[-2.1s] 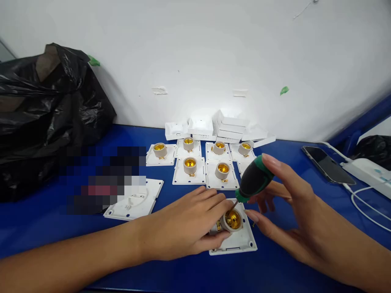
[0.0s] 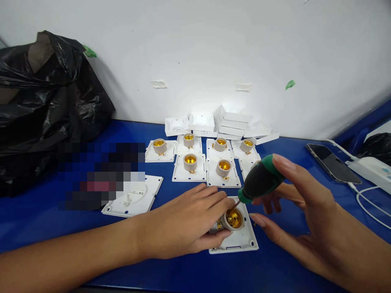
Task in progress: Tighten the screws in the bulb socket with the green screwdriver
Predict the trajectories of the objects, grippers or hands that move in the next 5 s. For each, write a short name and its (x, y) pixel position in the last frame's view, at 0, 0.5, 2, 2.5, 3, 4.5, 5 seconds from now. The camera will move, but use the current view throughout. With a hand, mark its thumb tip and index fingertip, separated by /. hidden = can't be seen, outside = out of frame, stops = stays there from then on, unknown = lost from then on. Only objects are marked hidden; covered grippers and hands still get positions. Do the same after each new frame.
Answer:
green and black screwdriver: (257, 181) (258, 180) (262, 185) (265, 185) (265, 187) (278, 168) (280, 176)
small brass screw: hidden (256, 224) (256, 224) (256, 224) (256, 224) (238, 219) (234, 219)
right hand: (270, 222)/(273, 160) (266, 217)/(275, 158) (253, 211)/(295, 168) (255, 206)/(298, 179) (249, 206)/(299, 175) (262, 176)/(297, 138) (258, 185)/(309, 150)

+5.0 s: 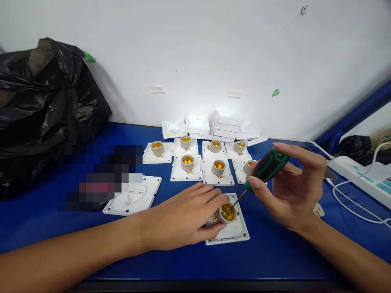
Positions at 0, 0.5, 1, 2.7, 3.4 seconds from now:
green and black screwdriver: (264, 170) (271, 158) (271, 153) hidden (281, 186)
small brass screw: (228, 208) (225, 208) (223, 197) (221, 196) (238, 212)
left hand: (225, 228)/(227, 214) (230, 230)/(233, 203) (220, 200)/(219, 206) (223, 212)/(220, 201) (225, 226)/(228, 210)
right hand: (247, 180)/(282, 148) (256, 161)/(289, 134) (262, 154)/(288, 131) unknown

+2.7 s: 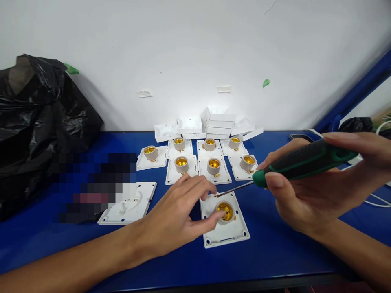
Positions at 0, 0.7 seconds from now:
small brass screw: (217, 195) (226, 213)
left hand: (219, 212)/(215, 202) (224, 226)/(225, 210)

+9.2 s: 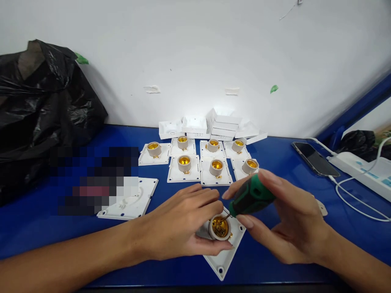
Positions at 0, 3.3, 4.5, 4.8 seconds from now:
right hand: (235, 223)/(259, 173) (237, 226)/(252, 181) (234, 223)/(273, 175) (233, 226)/(258, 174)

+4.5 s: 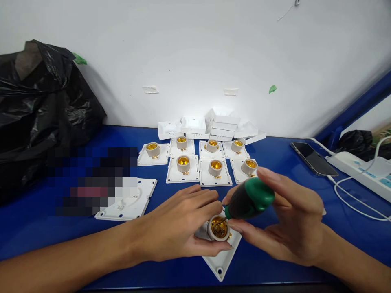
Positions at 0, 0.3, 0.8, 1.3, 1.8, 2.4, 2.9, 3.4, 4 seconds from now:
green and black screwdriver: (246, 201) (243, 203) (243, 201) (242, 201) (243, 201) (240, 196) (239, 194) (237, 189) (237, 190)
left hand: (229, 247)/(220, 227) (227, 245)/(226, 225) (228, 243)/(228, 222) (229, 246)/(227, 224) (230, 248)/(223, 229) (231, 247)/(220, 228) (231, 250)/(218, 230) (230, 250)/(225, 226) (230, 250)/(225, 227)
right hand: (233, 223)/(270, 175) (232, 226)/(255, 174) (230, 224)/(262, 169) (232, 224)/(252, 170) (236, 223)/(254, 177) (233, 219)/(248, 162) (235, 217)/(242, 162) stops

